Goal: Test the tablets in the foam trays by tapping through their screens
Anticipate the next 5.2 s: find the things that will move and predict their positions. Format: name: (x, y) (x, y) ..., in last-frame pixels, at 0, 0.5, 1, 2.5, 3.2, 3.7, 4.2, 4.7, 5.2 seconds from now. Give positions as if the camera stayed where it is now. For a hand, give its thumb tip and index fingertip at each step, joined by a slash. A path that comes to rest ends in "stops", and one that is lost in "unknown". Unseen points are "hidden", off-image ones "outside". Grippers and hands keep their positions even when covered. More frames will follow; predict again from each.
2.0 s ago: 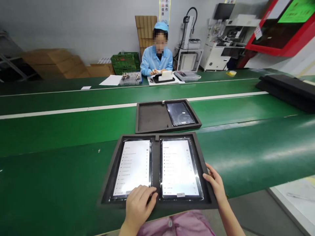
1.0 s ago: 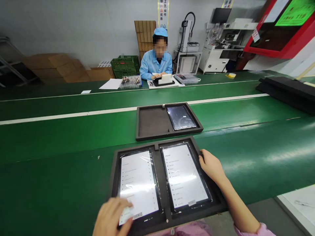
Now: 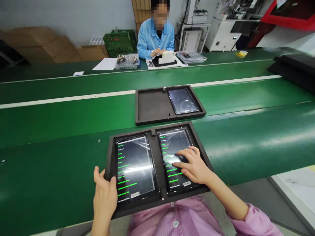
left hand: (112, 174)/(96, 167) (120, 173)/(100, 164) (115, 177)/(116, 165) (145, 143)/(145, 139) (138, 140)/(142, 140) (145, 131)/(147, 134) (144, 131)/(145, 132) (140, 135)/(144, 132) (141, 145)/(146, 133)
right hand: (181, 169)/(174, 165) (190, 163)/(179, 160) (180, 164)/(174, 156) (179, 131)/(175, 132) (187, 128)/(181, 133) (190, 129)/(186, 129) (189, 132)/(182, 125) (188, 130)/(180, 126) (188, 144)/(179, 148)

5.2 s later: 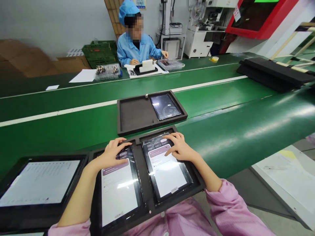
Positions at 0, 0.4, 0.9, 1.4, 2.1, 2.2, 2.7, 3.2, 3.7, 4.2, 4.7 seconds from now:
left hand: (126, 158)/(130, 144) (128, 148)/(131, 146) (135, 157)/(132, 145) (134, 154)/(131, 146) (128, 175)/(133, 144) (127, 180)/(133, 144) (107, 162)/(109, 151) (102, 206)/(96, 192) (129, 171)/(135, 163) (119, 152)/(131, 147) (117, 156)/(133, 154)
right hand: (174, 150)/(165, 155) (180, 145)/(175, 144) (181, 146)/(176, 148) (181, 146)/(174, 144) (170, 157)/(167, 156) (170, 160)/(167, 159) (176, 151)/(170, 157) (160, 195)/(151, 181) (164, 141)/(167, 147) (170, 133)/(167, 136) (180, 145)/(172, 141)

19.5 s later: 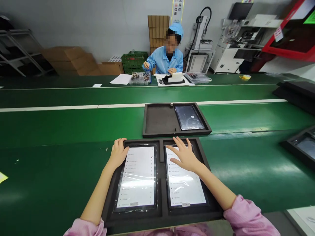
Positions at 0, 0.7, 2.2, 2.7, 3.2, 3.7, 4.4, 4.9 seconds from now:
left hand: (127, 146)/(127, 140) (129, 148)/(127, 140) (121, 173)/(120, 162) (124, 179)/(129, 174) (147, 150)/(154, 147) (148, 152)/(150, 154) (146, 145)/(147, 145) (147, 144)/(144, 147)
right hand: (171, 157)/(168, 147) (200, 157)/(204, 141) unknown

